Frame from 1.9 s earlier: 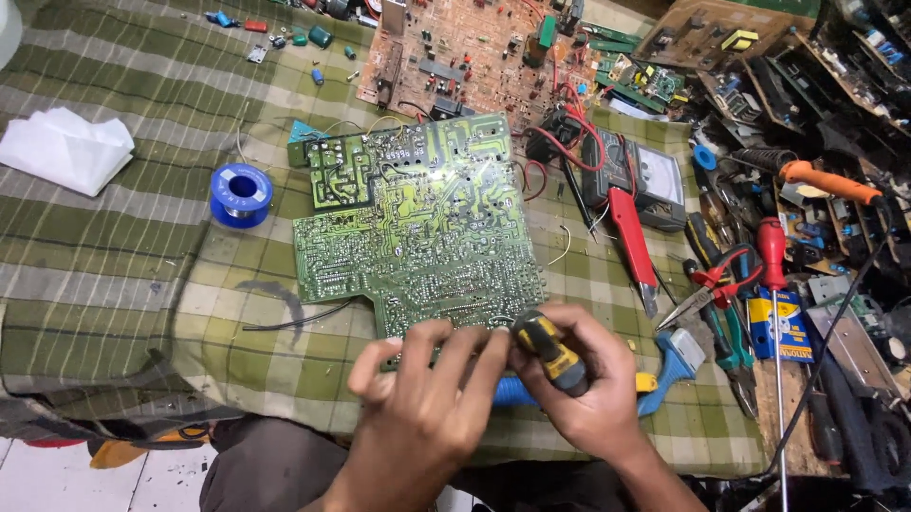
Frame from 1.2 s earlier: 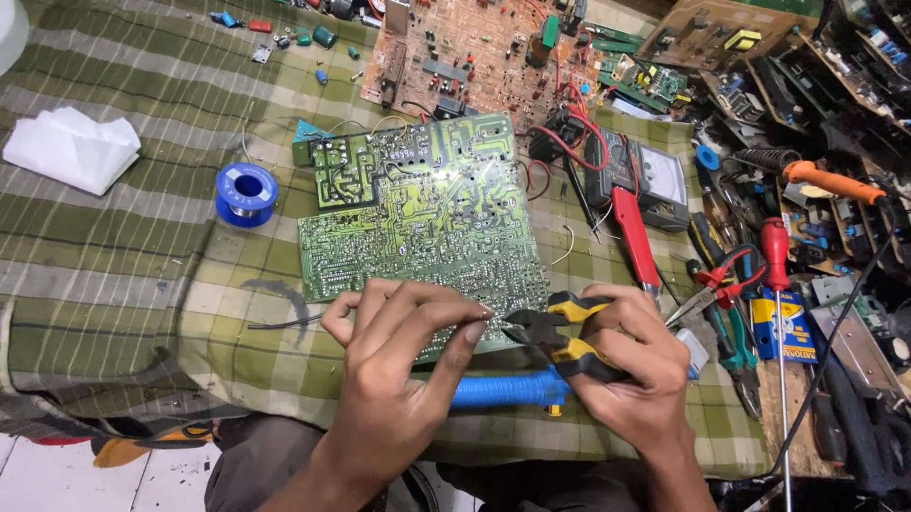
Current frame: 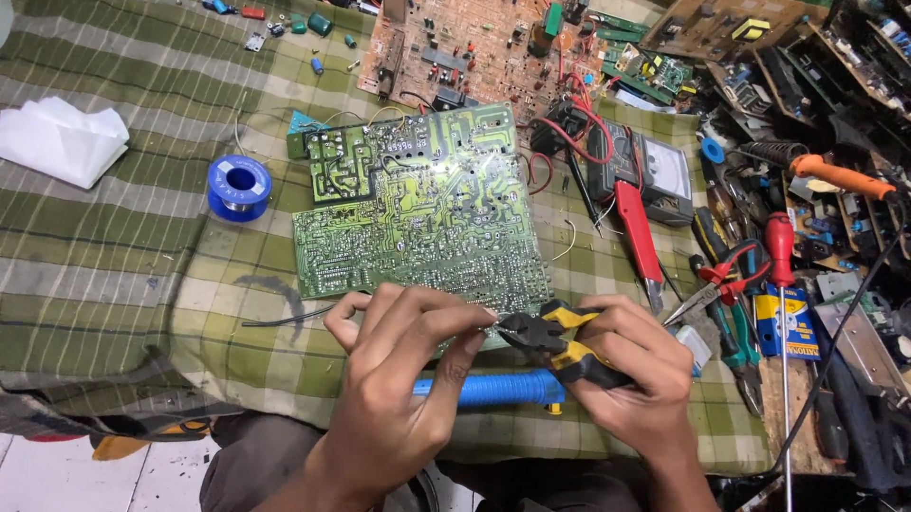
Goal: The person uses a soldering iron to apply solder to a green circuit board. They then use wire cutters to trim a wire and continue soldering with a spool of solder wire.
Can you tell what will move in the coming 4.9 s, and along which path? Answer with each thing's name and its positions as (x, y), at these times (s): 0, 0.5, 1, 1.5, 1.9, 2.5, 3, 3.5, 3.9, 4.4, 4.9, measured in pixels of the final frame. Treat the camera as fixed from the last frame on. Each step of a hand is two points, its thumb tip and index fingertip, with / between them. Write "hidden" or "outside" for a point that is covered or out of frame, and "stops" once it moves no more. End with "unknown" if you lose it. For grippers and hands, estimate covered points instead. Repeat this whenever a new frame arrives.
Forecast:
yellow and black wire cutters: (561, 340) (560, 341) (560, 340) (560, 343) (557, 346) (558, 349) (558, 349) (566, 361) (564, 357) (563, 357) (573, 368)
short white wire: (495, 324) (494, 325) (494, 323) (494, 323) (491, 326) (491, 331) (489, 331) (502, 343) (498, 341) (499, 337) (511, 350)
left hand: (474, 333)/(488, 324) (482, 334)/(490, 325) (482, 332)/(487, 329) (482, 332)/(488, 324) (479, 335)/(478, 331) (484, 336)/(482, 337) (482, 337)/(479, 334) (493, 351)/(492, 347) (488, 343)/(489, 345) (488, 340)/(489, 343) (502, 354)/(500, 355)
right hand: (558, 342)/(582, 358) (554, 345)/(579, 357) (562, 340)/(580, 358) (558, 343)/(582, 360) (554, 347)/(577, 368) (555, 347)/(588, 373) (554, 349)/(581, 372) (554, 369)/(566, 330) (558, 357)/(597, 381) (560, 351)/(606, 382) (555, 378)/(573, 338)

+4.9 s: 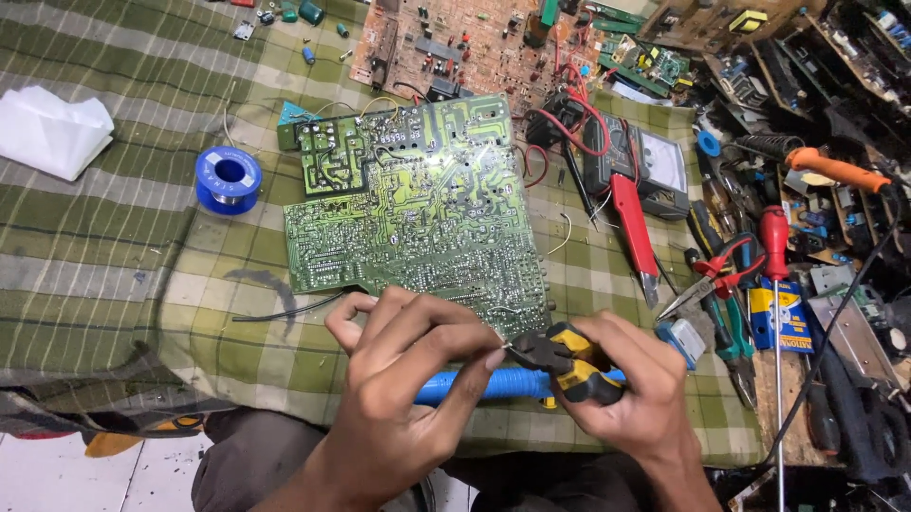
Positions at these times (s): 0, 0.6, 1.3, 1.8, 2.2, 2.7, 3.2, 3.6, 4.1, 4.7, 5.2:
yellow and black wire cutters: (569, 363) (563, 347) (557, 340) (556, 342) (558, 355) (550, 350) (530, 369) (540, 362) (553, 372) (543, 368) (544, 374)
short white wire: (507, 344) (495, 328) (489, 315) (490, 315) (492, 317) (482, 318) (460, 328) (478, 323) (490, 349) (484, 345) (478, 343)
left hand: (497, 349)/(496, 349) (485, 338)/(482, 345) (484, 328)/(479, 329) (486, 327)/(480, 332) (486, 331)/(480, 336) (475, 329)/(472, 333) (454, 335)/(453, 340) (473, 333)/(466, 346) (479, 362)/(473, 382) (470, 337)/(465, 358) (468, 352)/(457, 382)
right hand: (551, 372)/(570, 332) (563, 348)/(599, 376) (547, 352)/(576, 366) (546, 354)/(578, 369) (556, 361)/(593, 386) (544, 361)/(588, 381) (533, 402)/(538, 416) (538, 376)/(577, 394) (552, 384)/(580, 394) (532, 396)/(569, 407) (550, 381)/(567, 390)

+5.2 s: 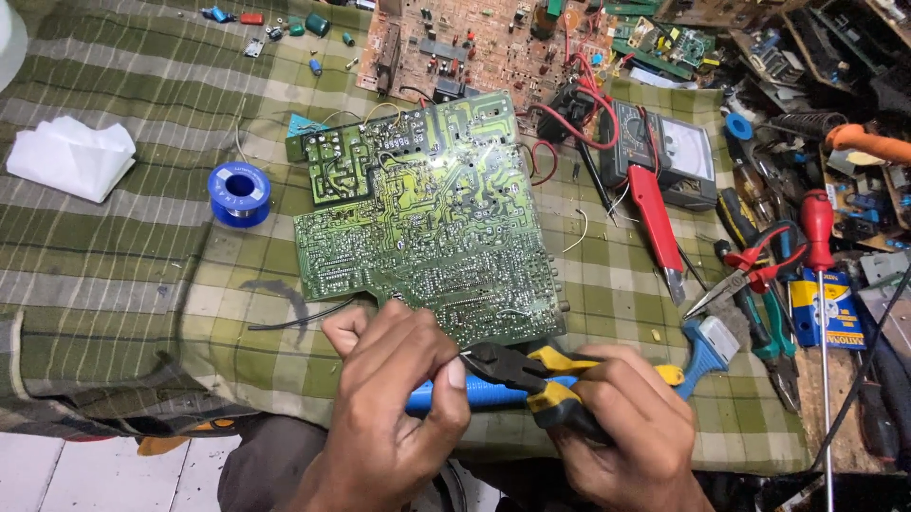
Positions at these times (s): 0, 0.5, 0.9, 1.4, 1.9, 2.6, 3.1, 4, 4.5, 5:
yellow and black wire cutters: (545, 381) (532, 383) (774, 262) (598, 282) stops
short white wire: (464, 353) (453, 335) (486, 352) (522, 371) (531, 385) (533, 365) (536, 367) (544, 350) (591, 318) (605, 297)
left hand: (451, 364)/(444, 393) (435, 349)/(431, 374) (453, 366)/(442, 393) (522, 377)/(506, 384) (527, 387)/(510, 389) (500, 366)/(511, 378) (505, 369)/(510, 395) (536, 362)/(521, 377) (226, 211)/(227, 142) (233, 219)/(210, 125)
right hand: (549, 388)/(569, 397) (529, 415)/(515, 409) (731, 282)/(740, 293) (585, 295)/(597, 275) (546, 388)/(543, 371) (546, 376)/(552, 369) (560, 374)/(555, 359) (583, 344)/(586, 369) (654, 335)/(645, 352) (654, 310)/(655, 307)

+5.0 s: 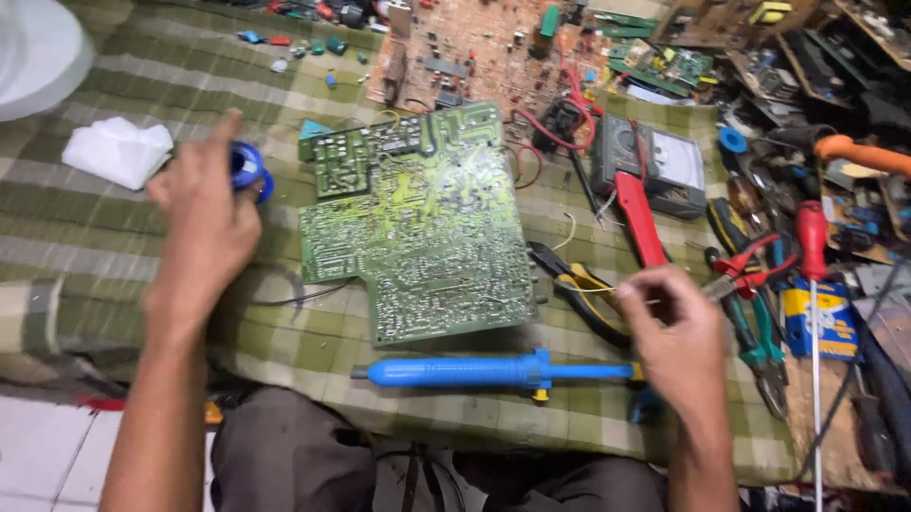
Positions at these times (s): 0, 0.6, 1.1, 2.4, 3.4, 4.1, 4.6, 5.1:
blue spool of solder wire: (246, 172) (510, 363) (495, 359) (406, 339) (405, 276) (403, 244) (402, 245) (388, 239)
orange-handled soldering iron: (841, 149) (841, 149) (841, 149) (841, 149) (841, 149) (841, 149) (794, 210) (711, 315)
left hand: (250, 197)/(235, 116) (515, 393)/(536, 318) (504, 391)/(518, 305) (430, 367)/(388, 278) (415, 304)/(406, 241) (409, 271)/(384, 207) (379, 266)/(384, 204) (377, 265)/(365, 197)
right hand: (620, 292)/(622, 290) (555, 376)/(546, 316) (540, 362)/(531, 328) (441, 336)/(431, 301) (610, 258)/(614, 247) (875, 171)/outside unknown

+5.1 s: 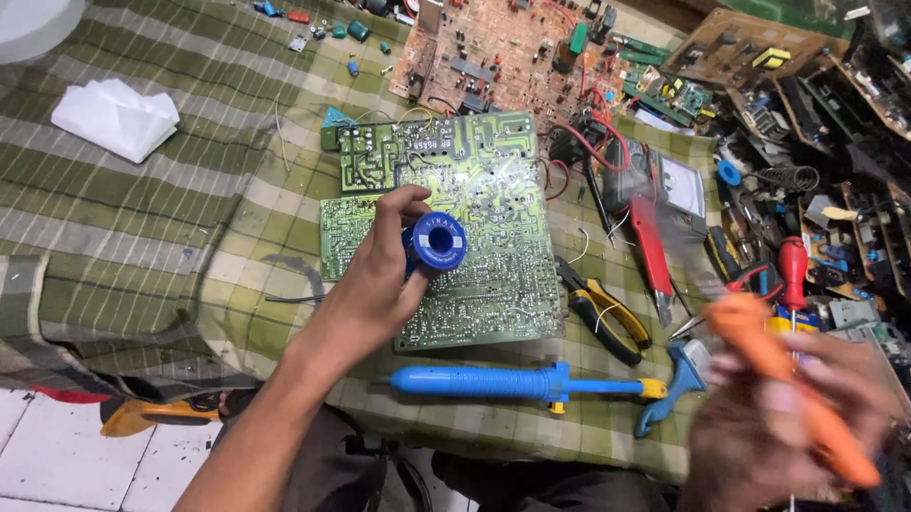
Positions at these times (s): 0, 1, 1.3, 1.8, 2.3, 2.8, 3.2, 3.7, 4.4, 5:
blue spool of solder wire: (434, 243) (455, 234) (459, 235) (461, 235) (461, 236) (463, 237) (458, 233) (342, 184) (394, 213) (571, 409)
orange-handled soldering iron: (762, 346) (603, 334) (599, 331) (599, 333) (597, 332) (596, 333) (596, 335) (602, 335) (644, 337) (616, 347)
left hand: (421, 269)/(425, 199) (438, 248)/(454, 215) (445, 250)/(458, 214) (448, 250)/(460, 215) (451, 252)/(461, 216) (457, 255)/(463, 217) (449, 250)/(457, 211) (358, 200)/(329, 161) (390, 238)/(376, 184) (563, 449)/(569, 370)
right hand: (759, 376)/(790, 365) (608, 345)/(618, 346) (601, 343)/(612, 343) (603, 345)/(612, 345) (599, 348)/(609, 349) (596, 349)/(606, 349) (594, 350)/(607, 351) (601, 352)/(612, 350) (653, 350)/(665, 354) (604, 405)/(600, 383)

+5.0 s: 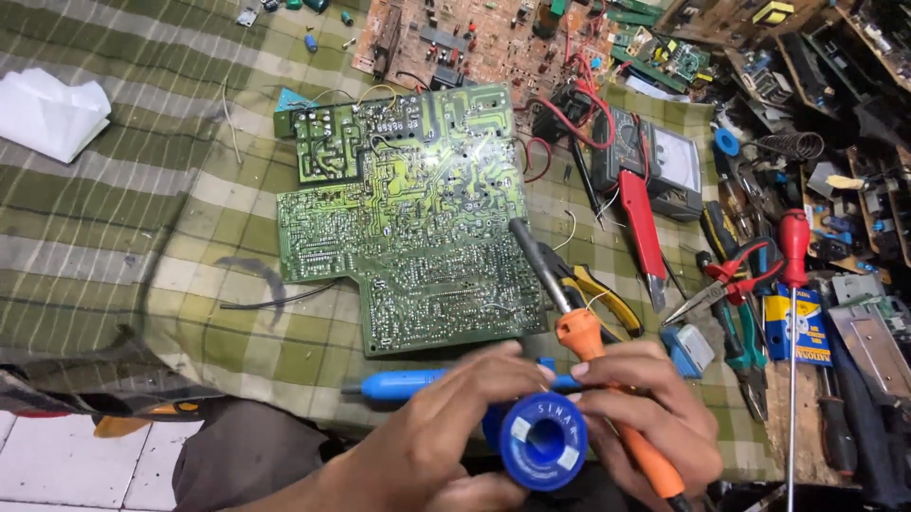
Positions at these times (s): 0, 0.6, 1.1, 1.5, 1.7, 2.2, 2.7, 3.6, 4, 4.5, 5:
blue spool of solder wire: (538, 438) (420, 323) (429, 275) (431, 275) (432, 275) (432, 278) (433, 279) (426, 276) (417, 258) (407, 263) (401, 266)
orange-handled soldering iron: (592, 360) (625, 354) (609, 372) (607, 367) (603, 367) (599, 373) (595, 376) (609, 377) stops
left hand: (526, 490)/(538, 389) (437, 351)/(426, 289) (421, 299)/(441, 253) (426, 301)/(443, 251) (429, 301)/(444, 255) (426, 302)/(444, 255) (426, 308)/(444, 254) (431, 304)/(439, 251) (420, 284)/(429, 231) (420, 289)/(417, 249) (415, 292)/(410, 247)
right hand: (582, 421)/(578, 396) (632, 386)/(635, 364) (621, 389)/(633, 380) (616, 388)/(628, 379) (611, 387)/(624, 378) (605, 397)/(618, 388) (604, 398)/(615, 392) (622, 400)/(632, 395) (612, 394)/(623, 388) stops

